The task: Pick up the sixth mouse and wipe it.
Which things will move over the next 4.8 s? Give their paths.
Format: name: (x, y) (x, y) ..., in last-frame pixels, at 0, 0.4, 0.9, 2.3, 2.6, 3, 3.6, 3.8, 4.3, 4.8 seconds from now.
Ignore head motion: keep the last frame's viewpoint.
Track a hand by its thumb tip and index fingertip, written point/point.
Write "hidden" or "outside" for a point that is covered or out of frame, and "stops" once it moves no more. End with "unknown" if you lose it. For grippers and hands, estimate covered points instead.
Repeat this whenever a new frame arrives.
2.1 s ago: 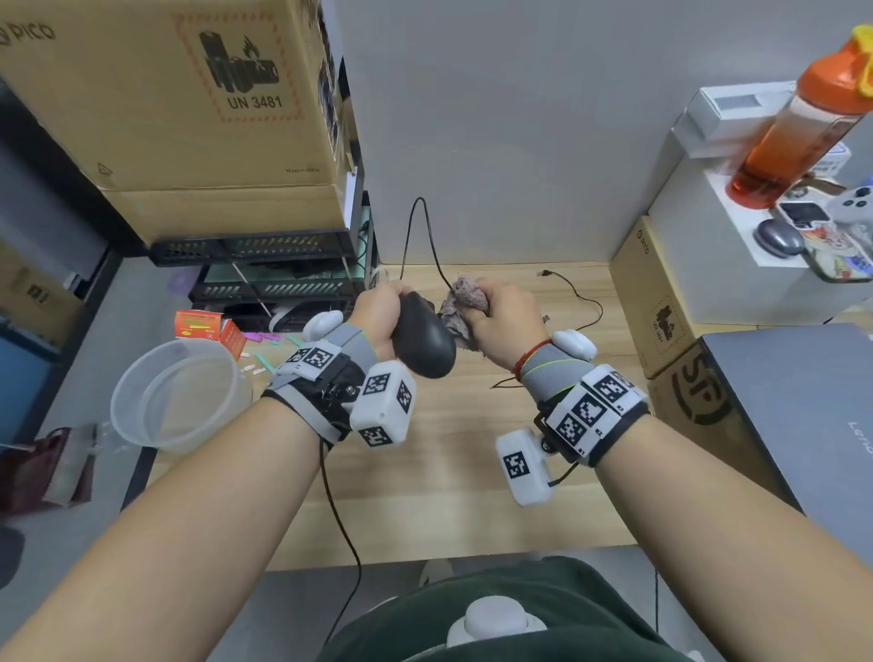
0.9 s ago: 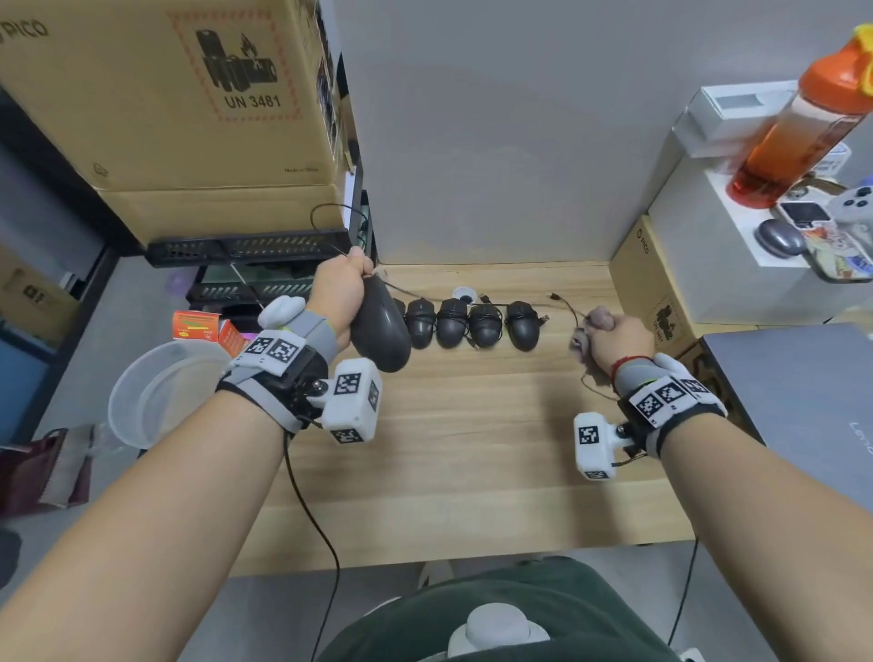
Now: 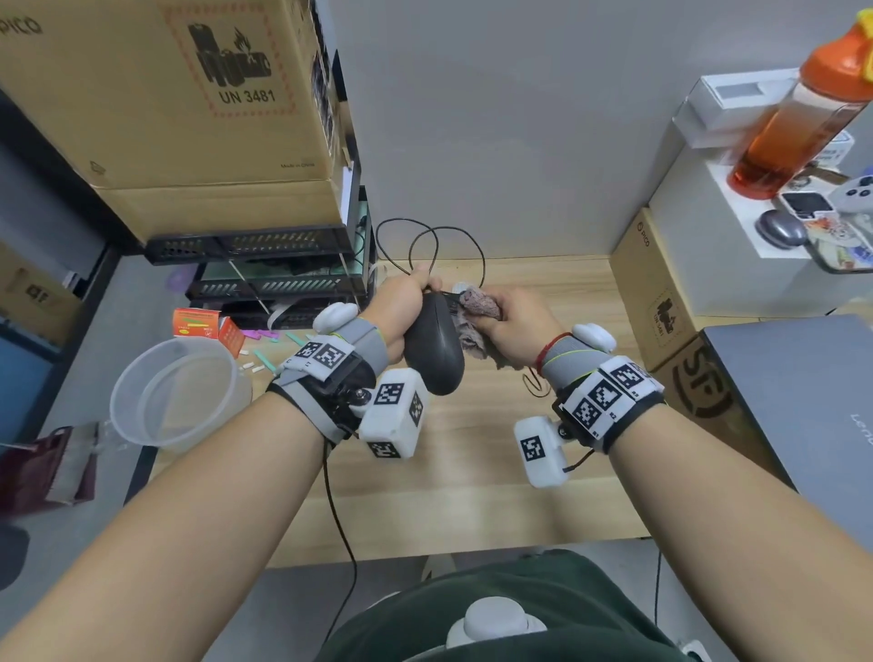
black wired mouse: (434, 344) (395, 331) (408, 359) (408, 361) (432, 363) (413, 350) (416, 363) (418, 375) (426, 387) (455, 380)
small gray-brown towel: (476, 319) (532, 338) (541, 281) (565, 306) (477, 297) (486, 324) (513, 332) (533, 343) (444, 369) (489, 397)
left hand: (425, 268)/(440, 294) (379, 250)/(387, 280) (437, 262)/(433, 320) (422, 275)/(427, 310) (463, 249)/(465, 317) (415, 279)/(423, 290) (413, 290)/(420, 308) (412, 307)/(419, 324) (393, 328)/(395, 336) (427, 329)/(418, 332)
right hand: (471, 315)/(476, 322) (535, 336)/(532, 346) (533, 272)/(533, 276) (560, 293)/(560, 304) (473, 291)/(471, 294) (478, 325)/(488, 332) (500, 322)/(514, 349) (524, 336)/(530, 343) (445, 382)/(449, 398) (498, 394)/(503, 396)

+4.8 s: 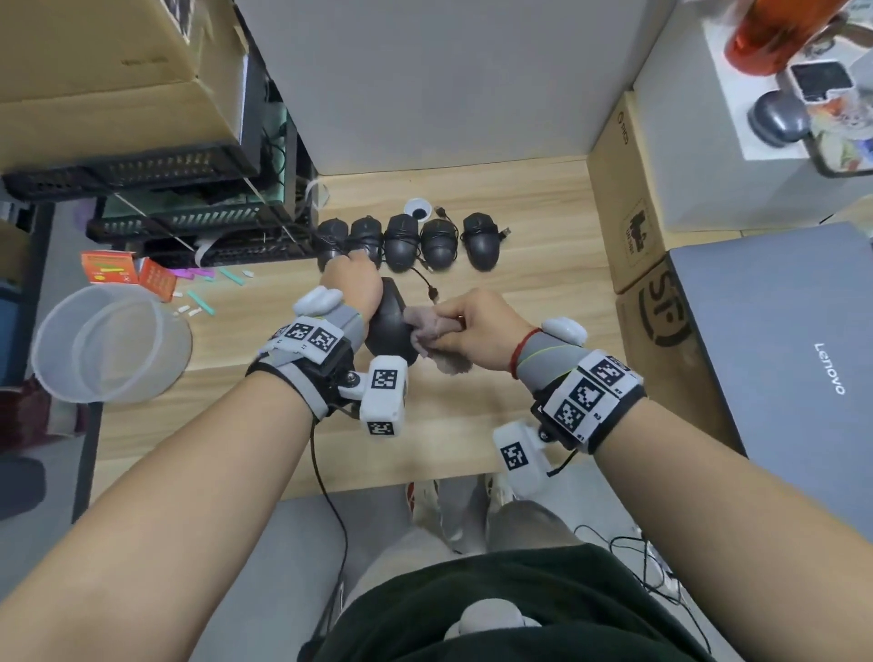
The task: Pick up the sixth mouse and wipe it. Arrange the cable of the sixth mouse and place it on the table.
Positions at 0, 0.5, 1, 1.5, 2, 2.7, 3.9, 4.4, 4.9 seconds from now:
black wired mouse: (390, 324) (404, 359) (407, 346) (376, 285) (345, 258) (358, 263) (405, 200) (414, 183) (426, 168)
small gray-brown towel: (435, 336) (466, 361) stops
left hand: (352, 270)/(347, 272) (450, 287)/(428, 322) (493, 258)/(448, 301) (431, 111)/(436, 245) (392, 52)/(392, 152) (423, 65)/(405, 152) (419, 153)/(412, 195) (417, 124)/(430, 191) (428, 111)/(449, 156)
right hand: (427, 343)/(433, 345) (471, 307)/(450, 253) (528, 246)/(510, 245) (570, 101)/(522, 91) (406, 208)/(404, 208) (385, 205)/(393, 202) (457, 195)/(456, 199) (468, 135)/(508, 167) (466, 158)/(483, 170)

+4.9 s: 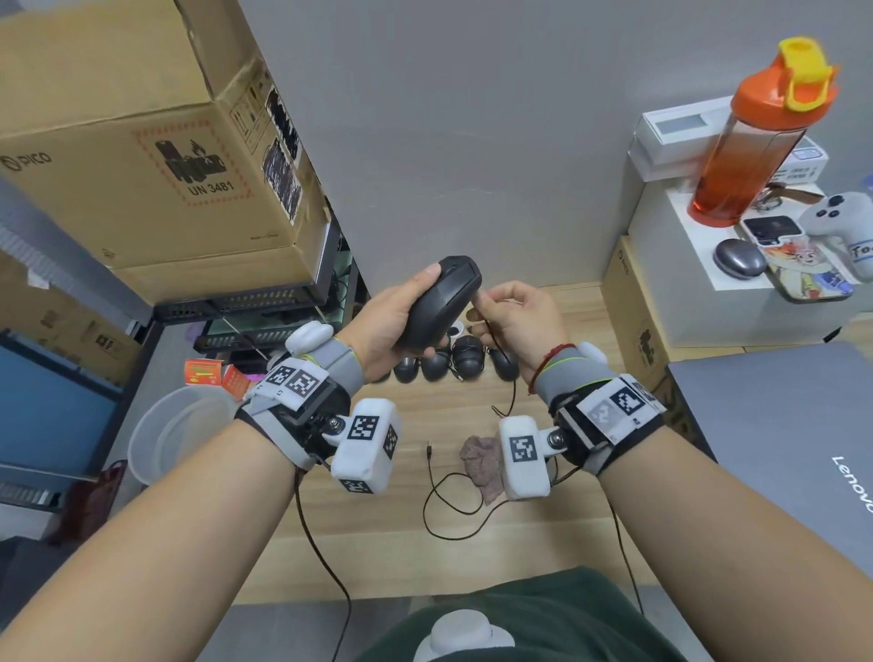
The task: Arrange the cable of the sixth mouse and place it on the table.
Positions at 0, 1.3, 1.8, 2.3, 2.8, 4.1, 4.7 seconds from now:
black wired mouse: (439, 302) (472, 345) (460, 296) (438, 307) (475, 339) (478, 282) (451, 323)
left hand: (439, 267)/(457, 293) (483, 356)/(467, 331) (480, 315)/(441, 279) (454, 325)/(432, 301) (478, 362)/(460, 330) (487, 312)/(453, 281) (464, 359)/(425, 309)
right hand: (470, 294)/(484, 302) (455, 296)/(466, 306) (470, 325)/(457, 328) (447, 329)/(457, 347) (469, 286)/(484, 305) (483, 305)/(490, 317) (464, 273)/(472, 302)

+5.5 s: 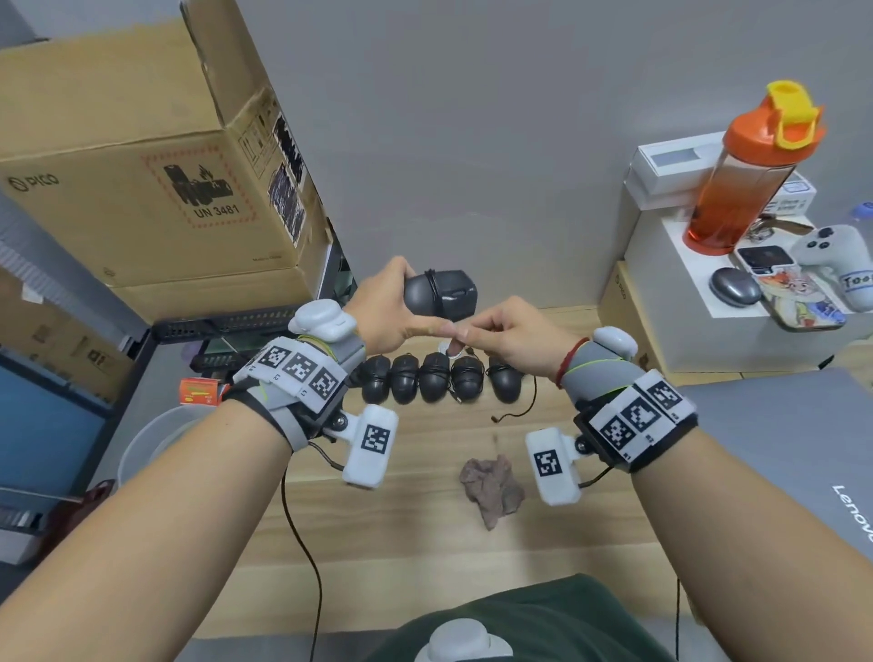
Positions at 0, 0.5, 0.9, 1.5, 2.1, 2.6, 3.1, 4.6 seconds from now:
black wired mouse: (441, 293) (474, 348) (463, 271) (473, 363) (449, 280) (426, 300) (442, 304) (440, 299)
left hand: (459, 330)/(412, 292) (478, 385)/(452, 330) (479, 304)/(436, 274) (483, 408)/(452, 346) (465, 294)/(436, 276) (432, 278)/(435, 297) (440, 271)/(451, 301) (445, 293)/(451, 291)
right hand: (454, 327)/(453, 351) (473, 288)/(481, 310) (468, 317)/(463, 343) (475, 305)/(480, 321) (460, 332)/(450, 338) (439, 334)/(442, 326) (434, 345)/(464, 362) (448, 329)/(470, 310)

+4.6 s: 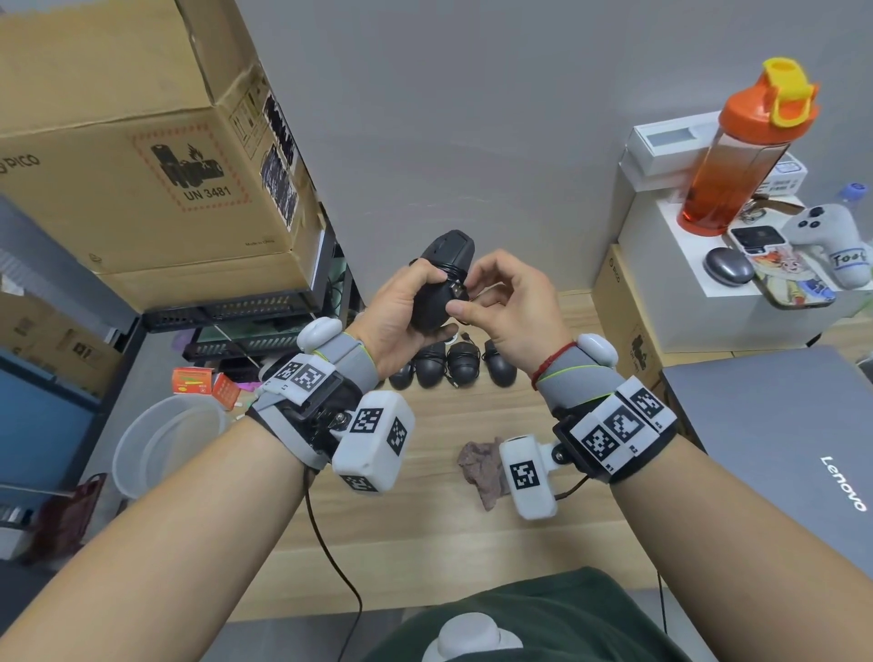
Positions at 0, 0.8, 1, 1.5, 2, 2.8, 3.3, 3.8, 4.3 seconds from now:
black wired mouse: (441, 278) (438, 287) (439, 292) (439, 303) (467, 340) (445, 408) (444, 458) (448, 444) (476, 419)
small gray-brown towel: (482, 471) (482, 471) (482, 471) (482, 471) (482, 471) (482, 471) (479, 455) (457, 421) (495, 399)
left hand: (445, 273)/(451, 271) (446, 285)/(458, 284) (452, 271)/(464, 283) (451, 285)/(445, 291) (491, 357)/(481, 344) (473, 397)/(446, 402) (451, 458)/(435, 454) (464, 449)/(439, 430) (494, 427)/(463, 408)
right hand: (448, 308)/(471, 289) (445, 293)/(461, 270) (447, 295)/(462, 286) (457, 291)/(466, 280) (441, 312)/(453, 309) (477, 366)/(491, 378) (474, 498)/(477, 466) (453, 425)/(459, 432) (488, 403)/(487, 401)

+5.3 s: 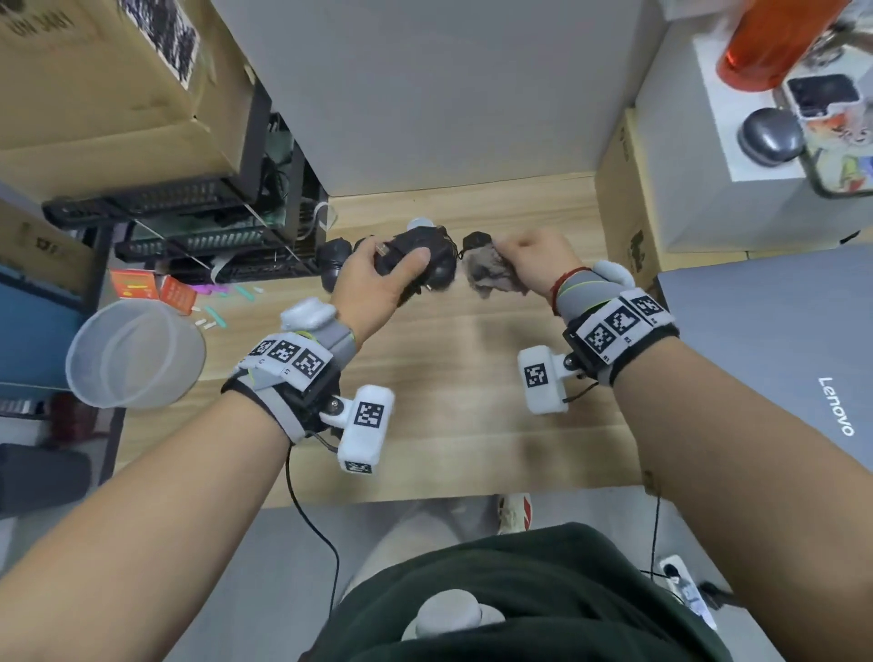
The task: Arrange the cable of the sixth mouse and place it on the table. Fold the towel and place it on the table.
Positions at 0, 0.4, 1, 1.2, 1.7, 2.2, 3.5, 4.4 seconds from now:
black wired mouse: (415, 258) (385, 227) (397, 225) (407, 232) (439, 235) (484, 239) (476, 252) (478, 258)
small gray-brown towel: (491, 270) (398, 266) (391, 260) (413, 271) (457, 275) (495, 320) (495, 320) (449, 326)
black wired mouse: (476, 243) (476, 243) (476, 243) (476, 243) (476, 243) hidden (515, 254) (515, 257)
left hand: (425, 248)/(403, 258) (362, 191)/(396, 217) (378, 192)/(406, 236) (392, 203)/(417, 232) (430, 191)/(434, 236) (515, 229)/(495, 252) (489, 262)/(474, 256) (448, 342)/(445, 305)
right hand: (493, 237)/(504, 271) (392, 267)/(389, 265) (399, 239)/(395, 242) (403, 259)/(413, 261) (460, 269)/(461, 265) (492, 267)/(509, 238) (516, 262)/(539, 251) (439, 301)/(448, 304)

